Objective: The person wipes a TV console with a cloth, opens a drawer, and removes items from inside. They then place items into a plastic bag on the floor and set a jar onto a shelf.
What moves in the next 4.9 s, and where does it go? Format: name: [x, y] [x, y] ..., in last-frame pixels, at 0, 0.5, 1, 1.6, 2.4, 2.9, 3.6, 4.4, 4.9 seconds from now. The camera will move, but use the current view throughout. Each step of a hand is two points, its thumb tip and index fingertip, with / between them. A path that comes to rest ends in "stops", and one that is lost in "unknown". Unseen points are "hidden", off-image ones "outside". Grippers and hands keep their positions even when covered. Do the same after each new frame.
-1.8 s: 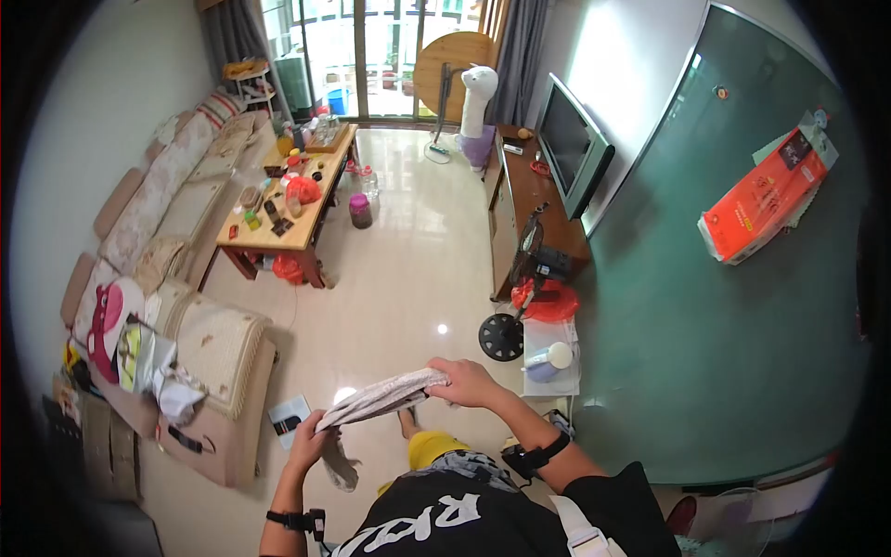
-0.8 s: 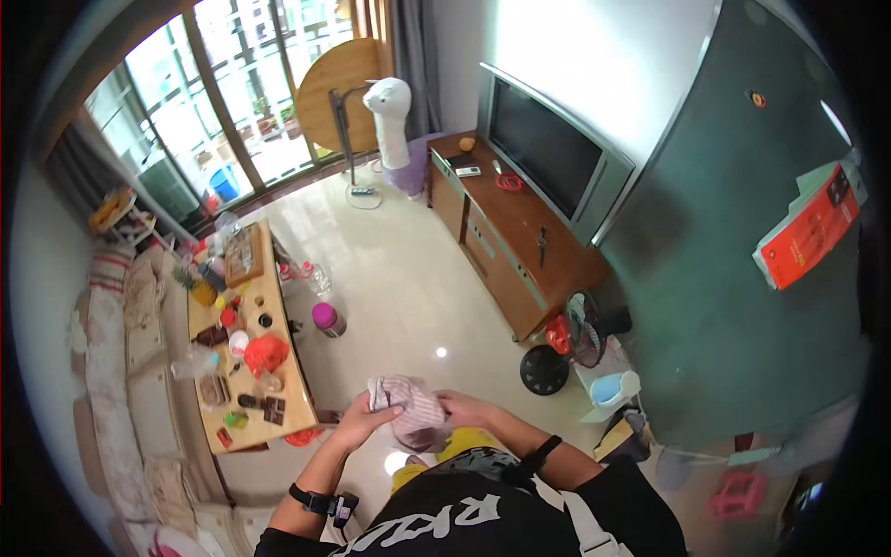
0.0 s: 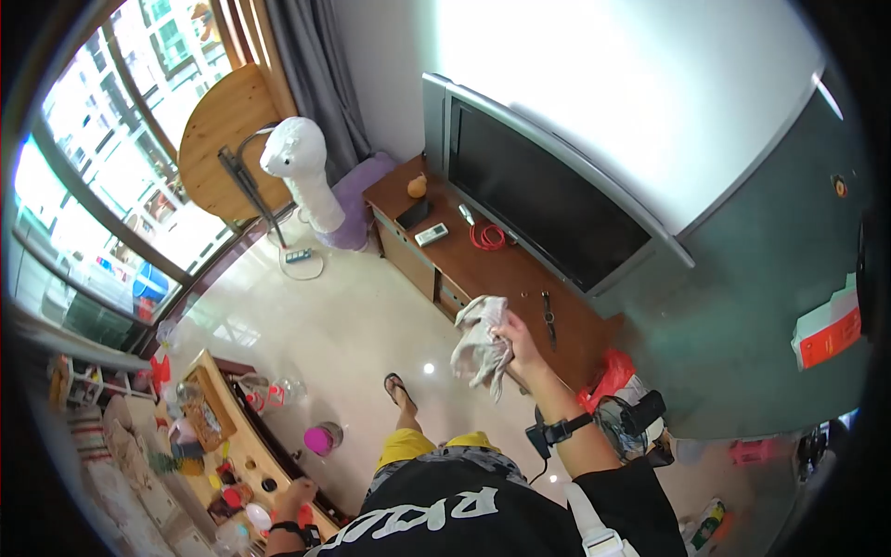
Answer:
pink and white striped cloth: [483, 343] [488, 272] [497, 277] [497, 277] [497, 277] [497, 277] hidden hidden hidden
orange gourd with red string: [416, 187] [416, 187] [416, 187] [416, 185] [405, 192] [420, 498] outside outside outside
left hand: [317, 483]/[313, 486] [239, 400]/[242, 400] [220, 402]/[220, 407] [284, 207]/[288, 207] [357, 181]/[364, 181] [388, 278]/[383, 275] [526, 411]/[520, 402] outside outside
right hand: [495, 328]/[488, 311] [480, 273]/[488, 265] [457, 218]/[465, 210] [407, 190]/[418, 175] [407, 175]/[413, 176] [424, 501]/[437, 506] outside outside outside

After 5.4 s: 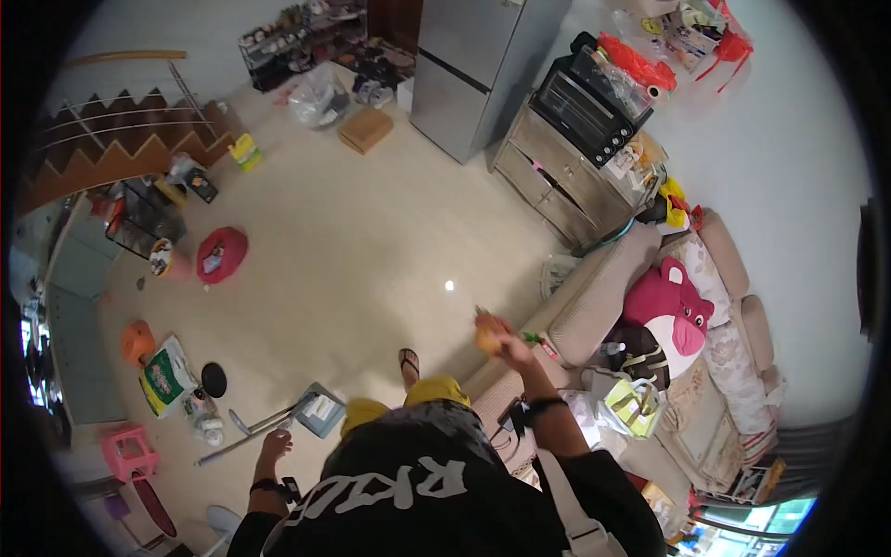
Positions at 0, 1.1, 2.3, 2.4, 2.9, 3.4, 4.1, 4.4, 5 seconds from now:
orange gourd with red string: [489, 336] [354, 102] hidden hidden hidden hidden hidden hidden hidden
translucent white plastic bag: [317, 97] [317, 97] [299, 72] [302, 79] [300, 87] [289, 83] hidden hidden hidden
left hand: [290, 430]/[290, 429] [225, 214]/[227, 219] [207, 147]/[208, 159] [208, 146]/[208, 158] [242, 146]/[245, 159] [330, 167]/[337, 174] [405, 178]/[410, 181] [420, 192]/[424, 192] [456, 438]/[458, 436]
right hand: [493, 332]/[488, 315] [346, 97]/[352, 99] [298, 67]/[302, 63] [305, 74]/[307, 72] [315, 84]/[317, 86] [278, 92]/[280, 91] [215, 219]/[213, 218] [217, 326]/[217, 322] [269, 393]/[269, 383]

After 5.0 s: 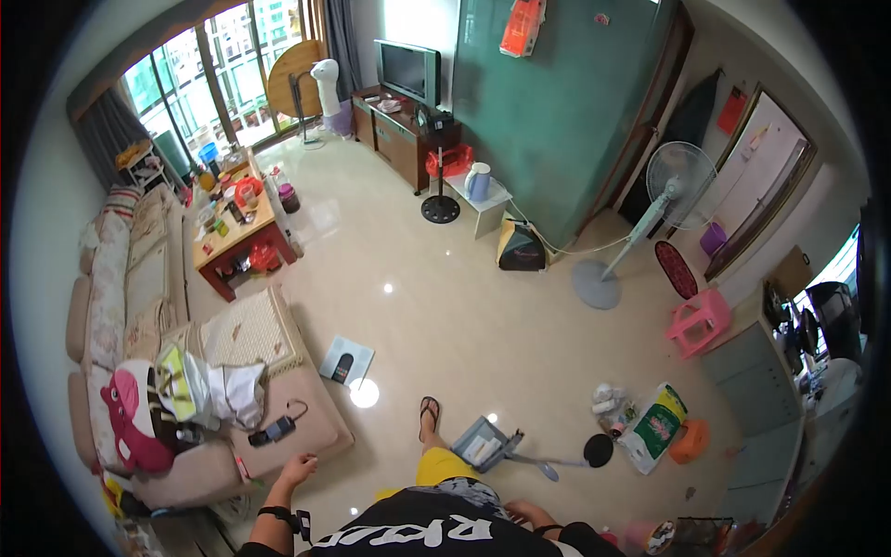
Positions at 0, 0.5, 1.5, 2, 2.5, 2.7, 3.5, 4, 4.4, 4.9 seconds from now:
left hand: [316, 457]/[316, 454] [301, 358]/[300, 363] [320, 213]/[318, 221] [304, 186]/[303, 191] [294, 160]/[294, 165] [284, 157]/[284, 162] [286, 127]/[287, 129] [298, 130]/[297, 133] [287, 137]/[288, 140] [291, 136]/[293, 137]
right hand: [504, 508]/[505, 513] [482, 378]/[479, 379] [462, 194]/[464, 196] [422, 160]/[423, 165] [389, 140]/[392, 140] [377, 120]/[379, 120] [363, 130]/[364, 132] [357, 131]/[357, 134] [359, 126]/[359, 129] [362, 127]/[362, 130]

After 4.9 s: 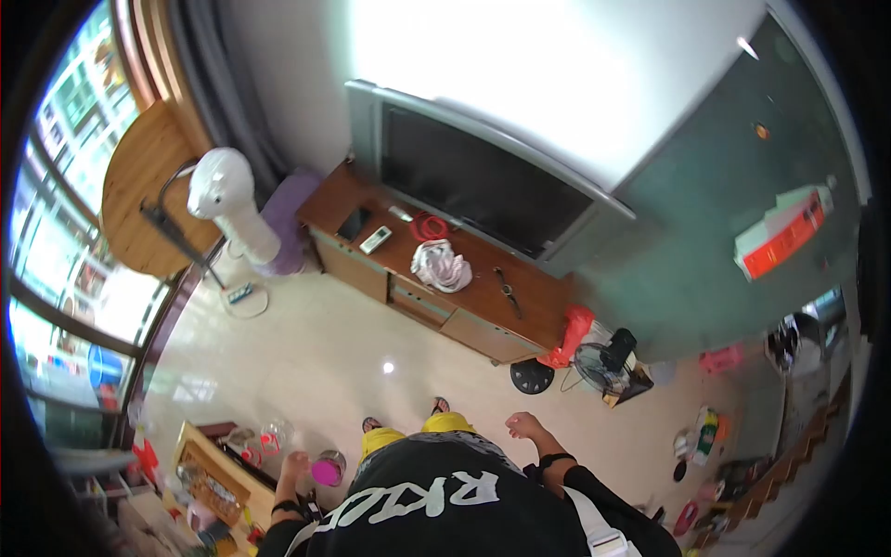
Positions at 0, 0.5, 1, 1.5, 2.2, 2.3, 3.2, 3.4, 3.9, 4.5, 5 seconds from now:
coiled red cable: [429, 227] [429, 227] [429, 227] [429, 227] [429, 227] [429, 227] [424, 226] [423, 231] [419, 218] [413, 290] [397, 274]
left hand: [307, 454]/[309, 450] [302, 456]/[305, 457] [303, 451]/[307, 456] [305, 454]/[307, 454] [291, 471]/[294, 472] [291, 478]/[295, 480] [331, 540]/[335, 541] [330, 534]/[334, 537] [299, 525]/[303, 526] [142, 365]/[143, 364] [377, 259]/[392, 264]
right hand: [505, 421]/[505, 423] [498, 415]/[497, 417] [503, 419]/[503, 424] [499, 414]/[498, 417] [483, 401]/[484, 405] [478, 394]/[478, 398] [415, 239]/[425, 225] [415, 244]/[422, 233] [421, 225]/[425, 220] [428, 279]/[425, 288] [410, 261]/[409, 275]

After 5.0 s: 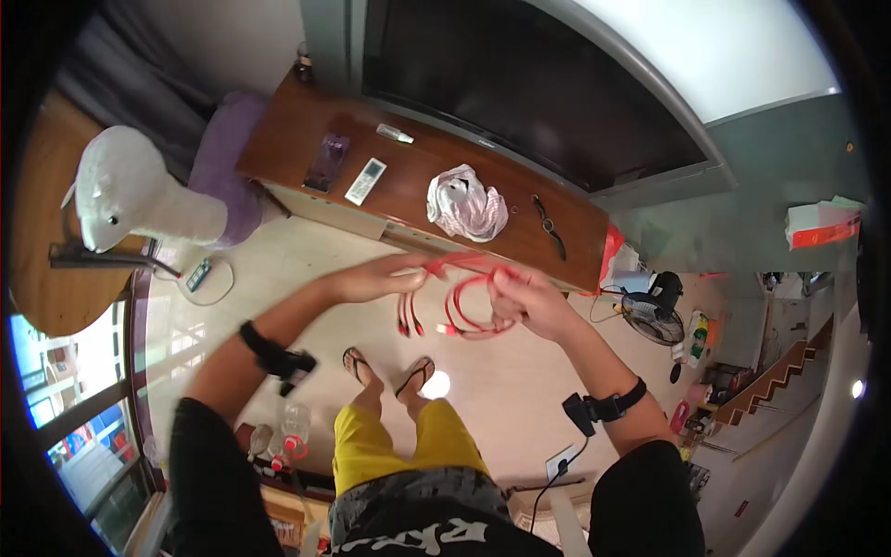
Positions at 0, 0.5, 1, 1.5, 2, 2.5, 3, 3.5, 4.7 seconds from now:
coiled red cable: [459, 294] [503, 273] [541, 248] [531, 238] [528, 238] [530, 237] [530, 238] [533, 245] [532, 237]
wooden drawer with gray trim: [437, 244] [437, 244] [437, 244] [437, 244] [437, 244] [437, 244] [433, 245] [421, 287] [437, 249]
left hand: [422, 278]/[437, 263] [492, 270]/[496, 271] [426, 243]/[418, 234] [396, 233]/[372, 235] [371, 225]/[333, 214] [431, 242]/[418, 231] [440, 235]/[431, 235] [423, 287]/[414, 286] [433, 250]/[433, 237]
right hand: [491, 281]/[489, 302] [521, 268]/[514, 260] [522, 247]/[527, 246] [518, 246]/[524, 245] [519, 246]/[524, 243] [520, 245]/[525, 244] [520, 246]/[525, 244] [521, 248]/[528, 249] [521, 240]/[526, 244]

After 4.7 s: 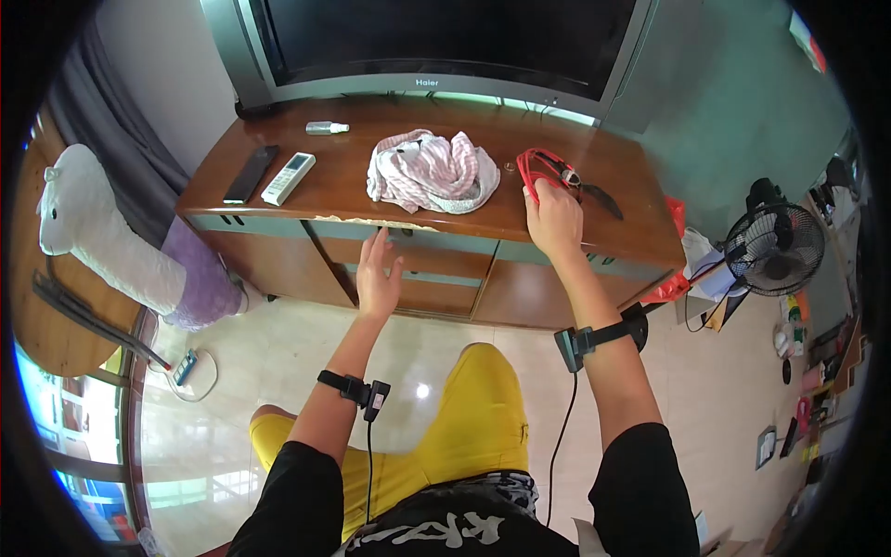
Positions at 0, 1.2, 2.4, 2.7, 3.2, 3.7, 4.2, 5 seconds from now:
coiled red cable: [540, 171] [537, 179] [426, 291] stops
wooden drawer with gray trim: [406, 290] [394, 341] [392, 347] [400, 309] [408, 288] [398, 323] [391, 358] [390, 367]
left hand: [397, 255]/[388, 229] [396, 345]/[382, 347] [396, 349]/[383, 349] [399, 310]/[391, 305] [412, 285]/[396, 274] [401, 330]/[388, 320] [385, 364]/[383, 344] [362, 345]/[345, 309]
right hand: [527, 189]/[540, 195] [530, 191]/[545, 202] [527, 217]/[525, 203] [541, 203]/[547, 196] stops

